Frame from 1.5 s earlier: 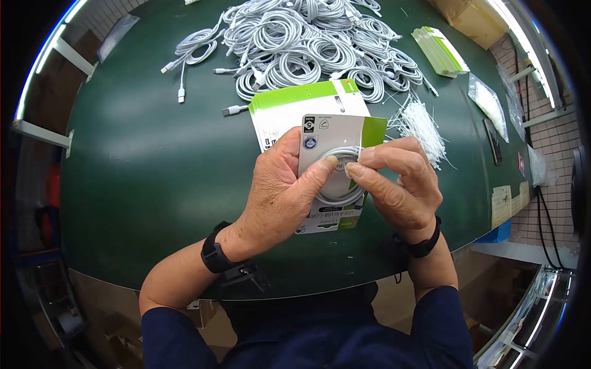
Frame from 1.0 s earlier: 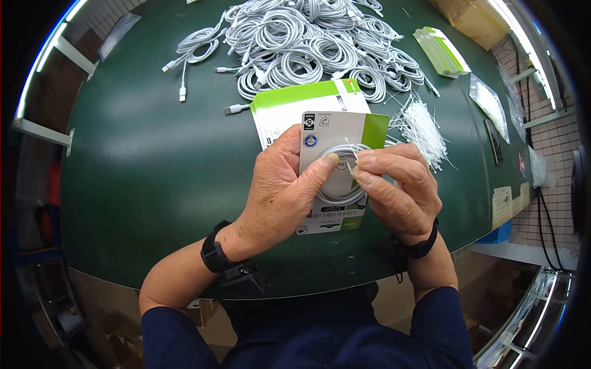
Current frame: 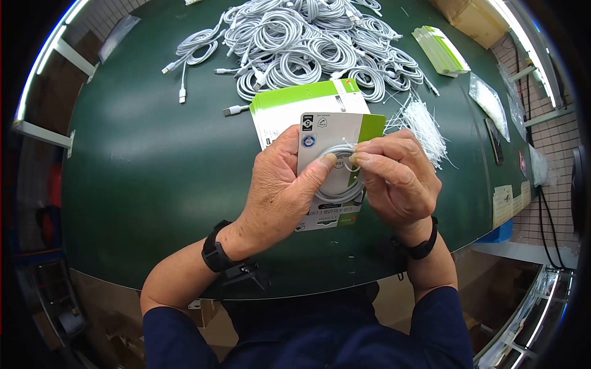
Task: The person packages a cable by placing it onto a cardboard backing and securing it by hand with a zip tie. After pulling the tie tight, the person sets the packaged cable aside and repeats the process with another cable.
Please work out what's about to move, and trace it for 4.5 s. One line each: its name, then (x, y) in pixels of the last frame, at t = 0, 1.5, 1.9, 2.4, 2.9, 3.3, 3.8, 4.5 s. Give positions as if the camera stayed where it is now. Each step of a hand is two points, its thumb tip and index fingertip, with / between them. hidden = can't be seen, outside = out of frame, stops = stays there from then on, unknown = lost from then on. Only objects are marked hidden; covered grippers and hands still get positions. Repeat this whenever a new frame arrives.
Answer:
green and white cardboard backing card: (335, 172) (348, 191) (336, 202) (315, 167) (325, 145) (303, 152) (105, 124) (99, 122)
coiled white USB cable: (338, 173) (353, 198) (341, 209) (318, 159) (327, 138) (308, 150) (96, 126) (95, 123)
white zip tie: (351, 164) (354, 173) (349, 150) hidden hidden hidden hidden hidden
left hand: (333, 160)/(333, 125) (344, 186)/(350, 148) (347, 186)/(340, 160) (310, 129)/(307, 108) (317, 139)/(318, 118) (287, 149)/(286, 128) (81, 139)/(88, 131) (190, 48)/(188, 36)
right hand: (356, 161)/(361, 155) (356, 138)/(361, 145) (351, 137)/(365, 140) (372, 113)/(361, 116) (352, 139)/(332, 132) (338, 155)/(327, 145) (334, 155)/(327, 153) (328, 164)/(326, 164)

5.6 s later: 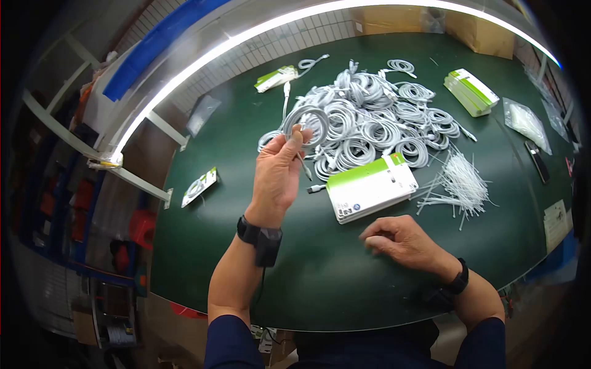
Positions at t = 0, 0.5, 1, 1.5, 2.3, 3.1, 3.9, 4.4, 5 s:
coiled white USB cable: (306, 126) (392, 179) (379, 194) (371, 225) (367, 249) (387, 207) (387, 202) (380, 204) (391, 214)
left hand: (295, 134)/(299, 128) (384, 181)/(401, 183) (368, 186)/(371, 184) (352, 199)/(369, 194) (363, 252)/(370, 241) (367, 207)/(355, 168) (398, 232)/(407, 225) (383, 238)/(399, 230) (379, 245)/(391, 241)
right hand: (368, 239)/(364, 239) (394, 209)/(367, 207) (404, 189)/(387, 201) (383, 214)/(373, 237) (371, 254)/(380, 267) (402, 205)/(399, 230) (407, 204)/(396, 180) (400, 233)/(396, 219) (403, 243)/(402, 230)

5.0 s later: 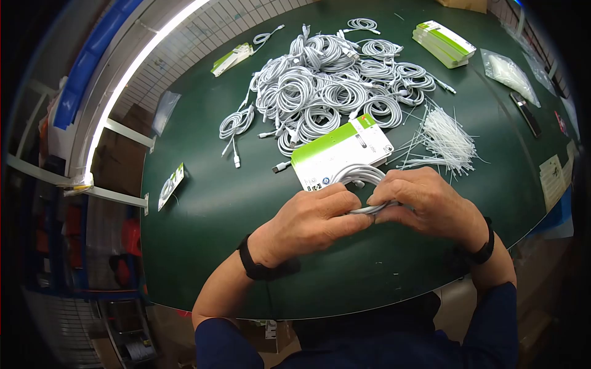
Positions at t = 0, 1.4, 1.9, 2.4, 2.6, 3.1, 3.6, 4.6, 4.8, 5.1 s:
coiled white USB cable: (360, 187) (351, 188) (349, 179) (340, 207) (339, 204) (340, 192) (340, 192) (347, 196) (344, 193) (322, 177)
green and white cardboard backing card: (341, 152) (349, 217) (332, 216) (341, 223) (339, 211) (339, 197) (342, 203) (348, 205) (346, 199) (332, 186)
left hand: (352, 224)/(364, 219) (334, 225)/(333, 220) (341, 253)/(342, 244) (338, 240)/(350, 226) (344, 233)/(353, 215) (340, 200)/(346, 196) (334, 196)/(339, 191) (340, 198)/(343, 194) (337, 200)/(336, 190) (313, 181)/(313, 172)
right hand: (380, 220)/(376, 205) (365, 217)/(363, 206) (359, 207)/(360, 197) (358, 236)/(354, 227) (356, 234)/(352, 224) (350, 229)/(342, 214) (348, 230)/(346, 209) (356, 229)/(353, 220) (355, 227)/(347, 214) (387, 176)/(385, 164)

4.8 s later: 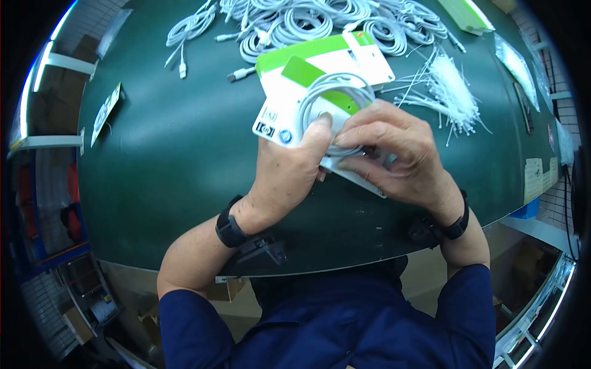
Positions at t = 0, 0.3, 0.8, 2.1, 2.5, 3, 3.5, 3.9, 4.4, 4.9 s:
coiled white USB cable: (336, 113) (306, 86) outside (234, 2) (267, 26) (273, 29) (307, 105) (385, 220) (460, 249) (457, 251)
green and white cardboard backing card: (328, 125) (316, 100) outside (277, 16) (298, 42) (306, 41) (312, 84) (375, 188) (391, 243) (389, 242)
white zip tie: hidden hidden hidden hidden hidden (397, 91) (426, 69) (419, 66) (461, 143) (432, 172)
left hand: (324, 122)/(320, 109) (294, 89)/(293, 78) outside (227, 14)/(228, 10) (260, 29)/(257, 23) (267, 27)/(269, 23) (295, 105)/(289, 79) (356, 193)/(376, 171) (357, 234)/(391, 220) (360, 232)/(397, 224)
right hand: (345, 164)/(342, 143) (404, 104)/(408, 86) (298, 201)/(286, 157) (406, 90)/(405, 83) (411, 106)/(409, 95) (408, 94)/(411, 89) (429, 67)/(432, 68) (424, 73)/(426, 64) (436, 155)/(444, 141) (413, 190)/(425, 168)

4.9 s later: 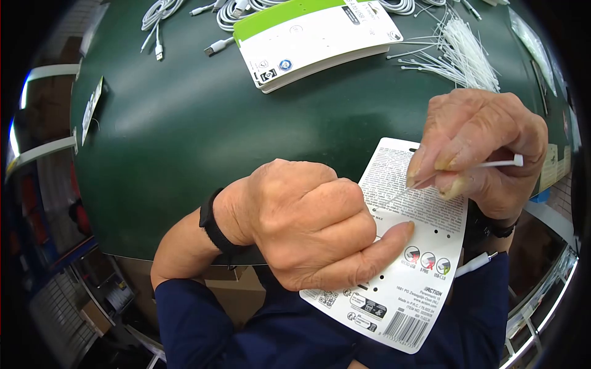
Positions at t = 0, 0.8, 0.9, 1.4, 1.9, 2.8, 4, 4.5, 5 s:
coiled white USB cable: (474, 265) (474, 264) (473, 264) (482, 258) outside outside (331, 0) (344, 3) outside
green and white cardboard backing card: (394, 244) (393, 246) (393, 246) (397, 251) outside outside (328, 0) (340, 2) outside
white zip tie: (457, 170) (441, 162) (439, 165) (411, 176) (316, 89) (322, 56) (340, 104) (332, 99) (336, 49)
left hand: (360, 227)/(404, 226) (366, 230)/(404, 224) (367, 229)/(402, 225) (373, 227)/(408, 216) outside outside (317, 5)/outside (325, 8)/outside outside
right hand: (429, 192)/(448, 163) (421, 174)/(434, 154) (417, 180)/(428, 164) (404, 198)/(404, 173) (405, 110)/(414, 93) (353, 123)/(343, 120) (350, 99)/(348, 89) (357, 73)/(343, 54) (344, 32)/(342, 20)

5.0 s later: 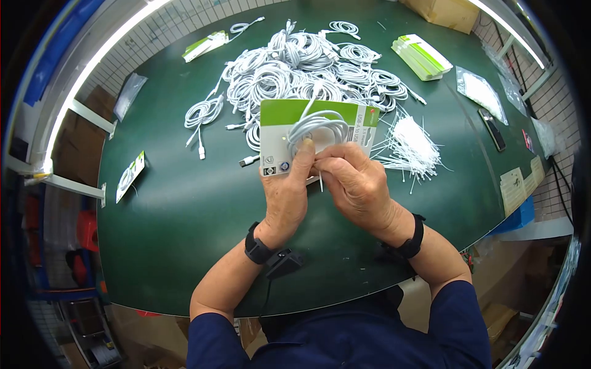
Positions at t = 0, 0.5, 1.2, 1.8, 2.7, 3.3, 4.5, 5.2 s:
coiled white USB cable: (319, 137) (325, 133) (329, 137) (324, 134) (322, 138) (333, 142) stops
white zip tie: (320, 179) (331, 176) (331, 180) (324, 198) (327, 201) (342, 160) (331, 176) (330, 183)
left hand: (308, 143)/(304, 130) (316, 143)/(313, 132) (318, 147)/(303, 126) (314, 141)/(297, 122) (313, 143)/(303, 127) (323, 150)/(316, 135) (319, 145)/(309, 129) (318, 149)/(302, 125)
right hand: (324, 169)/(322, 166) (326, 164)/(328, 161) (330, 164)/(330, 161) (326, 183)/(323, 175) (324, 190)/(324, 181) (332, 165)/(350, 161) (343, 188)/(327, 174) (340, 187)/(332, 176)

